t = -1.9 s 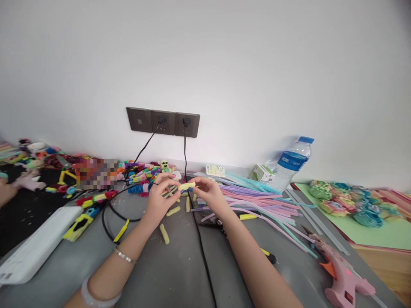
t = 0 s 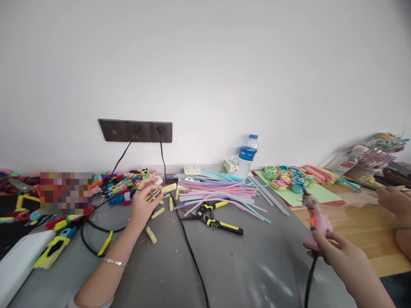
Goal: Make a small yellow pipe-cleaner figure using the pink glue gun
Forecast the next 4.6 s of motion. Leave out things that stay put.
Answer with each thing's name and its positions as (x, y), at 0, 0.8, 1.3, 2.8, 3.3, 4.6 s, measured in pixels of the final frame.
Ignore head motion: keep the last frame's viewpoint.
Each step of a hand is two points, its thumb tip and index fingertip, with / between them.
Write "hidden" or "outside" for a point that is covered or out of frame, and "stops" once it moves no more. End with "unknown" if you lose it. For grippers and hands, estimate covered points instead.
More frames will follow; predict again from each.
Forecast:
pink hot glue gun: (317, 221) (198, 190) (194, 194) (198, 191) stops
right hand: (310, 229)/(313, 235) (198, 199)/(192, 205) (194, 205)/(190, 214) (195, 201)/(198, 211) stops

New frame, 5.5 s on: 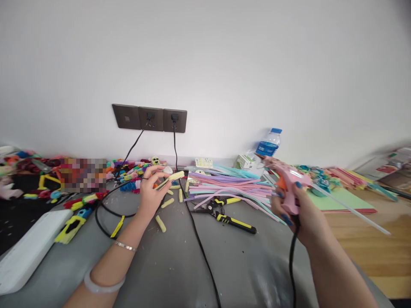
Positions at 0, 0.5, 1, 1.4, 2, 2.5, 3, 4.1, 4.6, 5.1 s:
pink hot glue gun: (287, 180) (302, 228) (294, 226) stops
folded yellow pipe-cleaner piece: (177, 175) (174, 175) (172, 174) (171, 172) (177, 178) (179, 180) (178, 182) (179, 186) stops
folded yellow pipe-cleaner piece: (187, 186) (187, 186) (187, 186) (188, 178) (191, 165) (182, 174) (178, 177) stops
right hand: (292, 179)/(277, 196) (304, 220)/(308, 238) (266, 226)/(269, 237) (180, 196)/(181, 197) (193, 168)/(194, 170) (186, 175)/(186, 178) (183, 178)/(184, 180) stops

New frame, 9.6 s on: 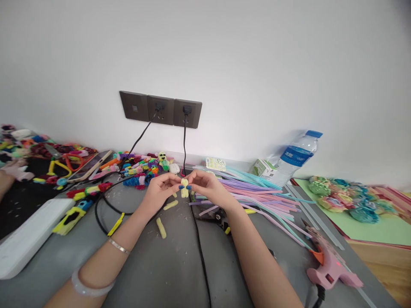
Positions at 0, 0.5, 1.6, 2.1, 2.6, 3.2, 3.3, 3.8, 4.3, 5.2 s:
folded yellow pipe-cleaner piece: (184, 191) (184, 191) (181, 191) (184, 183) (186, 179) stops
left hand: (183, 184)/(182, 183) (183, 184)/(183, 183) (183, 182)/(179, 184) (181, 184)/(186, 180) (182, 186)/(182, 178) (177, 183)/(178, 179) (177, 183)/(178, 179) (176, 182)/(176, 177) (176, 183)/(177, 180) (178, 182)/(177, 181)
right hand: (186, 185)/(188, 185) (187, 185)/(188, 185) (185, 188)/(183, 184) (188, 181)/(189, 179) (190, 178)/(191, 177) (191, 178)/(191, 172) (191, 178)/(192, 174) (191, 179)/(192, 176) stops

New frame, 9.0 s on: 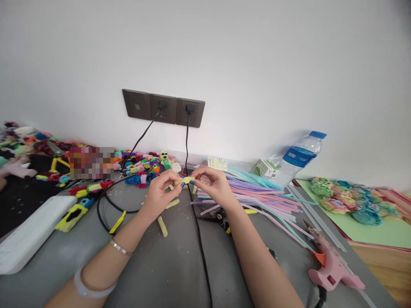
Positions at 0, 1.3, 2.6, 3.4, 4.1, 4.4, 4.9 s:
pink hot glue gun: (331, 264) (331, 264) (350, 261) outside (264, 192) (242, 183) (222, 192)
folded yellow pipe-cleaner piece: (185, 181) (186, 176) (173, 175) (181, 178) (180, 175) (179, 173) (184, 175)
folded yellow pipe-cleaner piece: (188, 179) (188, 174) (175, 173) (184, 177) (183, 173) (182, 170) (186, 174)
left hand: (181, 183)/(180, 184) (182, 181)/(180, 175) (172, 178)/(167, 173) (179, 183)/(174, 175) (177, 180)/(172, 174) (176, 179)/(170, 173) (180, 182)/(176, 178)
right hand: (192, 180)/(191, 180) (194, 177)/(195, 174) (321, 262)/(311, 264) outside (258, 198)/(248, 220) (243, 189)/(232, 209) (221, 203)/(206, 207)

